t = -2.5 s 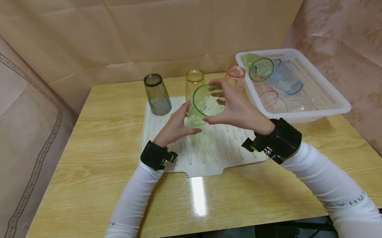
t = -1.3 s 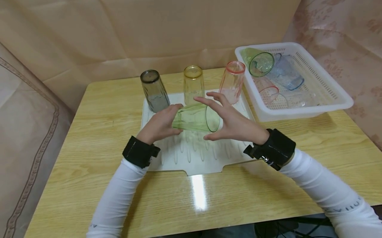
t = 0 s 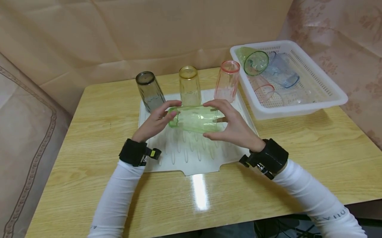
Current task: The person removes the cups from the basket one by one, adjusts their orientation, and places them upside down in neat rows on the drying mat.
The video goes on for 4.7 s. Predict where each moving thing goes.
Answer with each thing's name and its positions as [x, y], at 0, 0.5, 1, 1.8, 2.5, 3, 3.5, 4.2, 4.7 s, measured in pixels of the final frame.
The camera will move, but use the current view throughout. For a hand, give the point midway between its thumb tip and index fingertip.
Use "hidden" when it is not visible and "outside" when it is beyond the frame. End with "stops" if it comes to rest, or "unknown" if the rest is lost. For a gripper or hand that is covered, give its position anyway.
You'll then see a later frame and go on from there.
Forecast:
green translucent cup: [195, 119] [192, 120] [185, 118] [158, 116] [148, 115] [151, 116] stops
left hand: [181, 108] [180, 109] [174, 106] [153, 105] [149, 106] [154, 107] [157, 106] [159, 103] [174, 101]
right hand: [204, 121] [201, 122] [204, 122] [220, 128] [220, 131] [220, 130] [220, 130] [226, 124] [235, 107]

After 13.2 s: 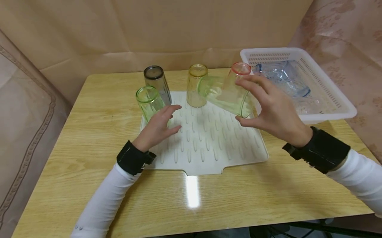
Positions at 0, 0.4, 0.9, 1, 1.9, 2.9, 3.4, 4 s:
green translucent cup: [226, 95] [221, 115] [212, 127] [211, 127] [208, 127] [209, 122] [210, 121] [211, 117]
left hand: [182, 117] [187, 112] [198, 120] [198, 121] [193, 122] [197, 108] [199, 102] [197, 102]
right hand: [238, 101] [231, 120] [221, 134] [221, 134] [221, 135] [209, 119] [205, 119] [208, 118]

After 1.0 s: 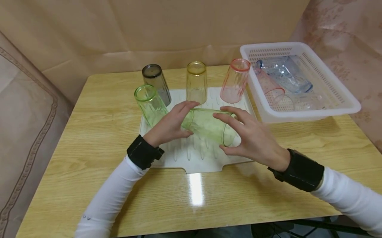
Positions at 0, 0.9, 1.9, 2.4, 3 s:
green translucent cup: [209, 125] [207, 126] [208, 120] [209, 119] [210, 116]
left hand: [196, 119] [192, 120] [195, 106] [197, 100] [194, 100]
right hand: [218, 132] [219, 133] [207, 117] [204, 117] [207, 116]

